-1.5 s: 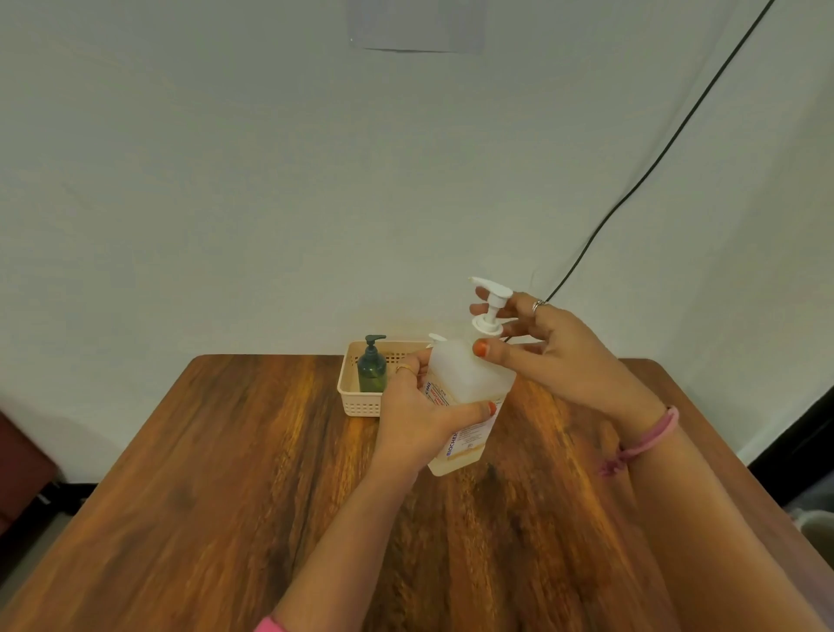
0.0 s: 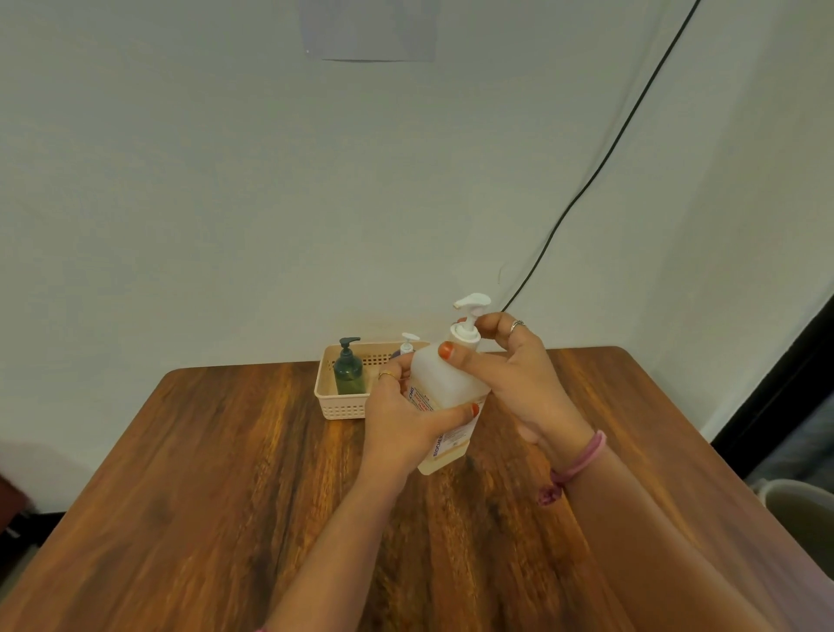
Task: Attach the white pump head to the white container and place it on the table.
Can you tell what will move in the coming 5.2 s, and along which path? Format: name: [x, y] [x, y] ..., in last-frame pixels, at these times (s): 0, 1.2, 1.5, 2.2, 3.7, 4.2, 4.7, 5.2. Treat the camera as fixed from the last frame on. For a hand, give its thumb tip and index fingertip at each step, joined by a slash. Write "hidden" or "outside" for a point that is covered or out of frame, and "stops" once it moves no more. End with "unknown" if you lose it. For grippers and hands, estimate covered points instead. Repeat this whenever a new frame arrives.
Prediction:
white plastic container: [446, 400] [447, 414] [440, 416] [442, 411] [446, 408] [480, 377] [481, 356] [479, 367]
white pump head: [469, 317] [470, 327] [471, 331] [462, 324] [454, 334] [482, 321] [479, 320] [476, 334]
left hand: [476, 407]/[421, 354] [478, 417]/[426, 366] [478, 418]/[427, 371] [475, 412]/[420, 361] [466, 410]/[426, 361] [490, 374]/[462, 350] [474, 362]/[466, 340] [472, 371]/[462, 354]
right hand: [447, 347]/[461, 324] [446, 361]/[442, 334] [427, 351]/[453, 341] [452, 355]/[452, 322] [477, 388]/[469, 369] [501, 365]/[497, 352] [497, 351]/[492, 342] [492, 361]/[487, 352]

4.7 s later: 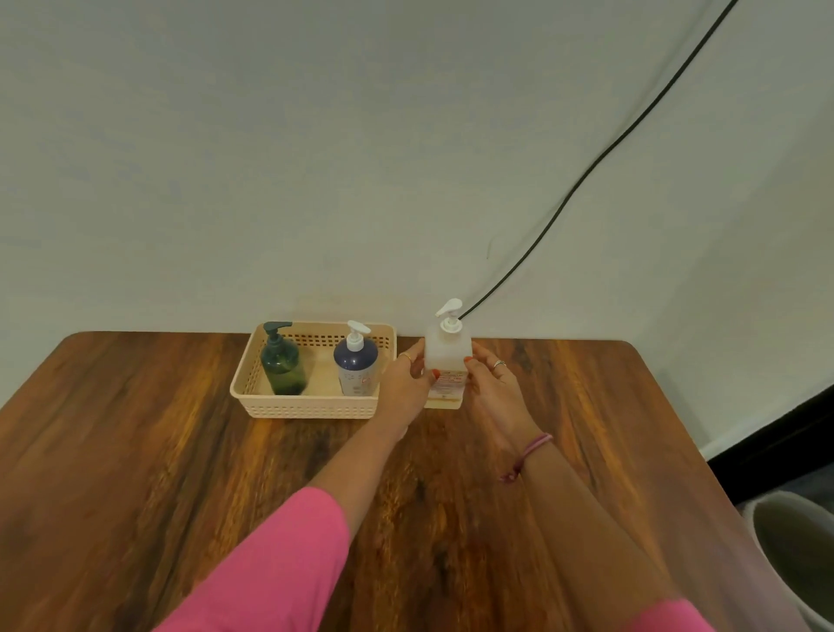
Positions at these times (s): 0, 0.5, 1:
white pump head: [450, 315] [448, 328] [450, 338]

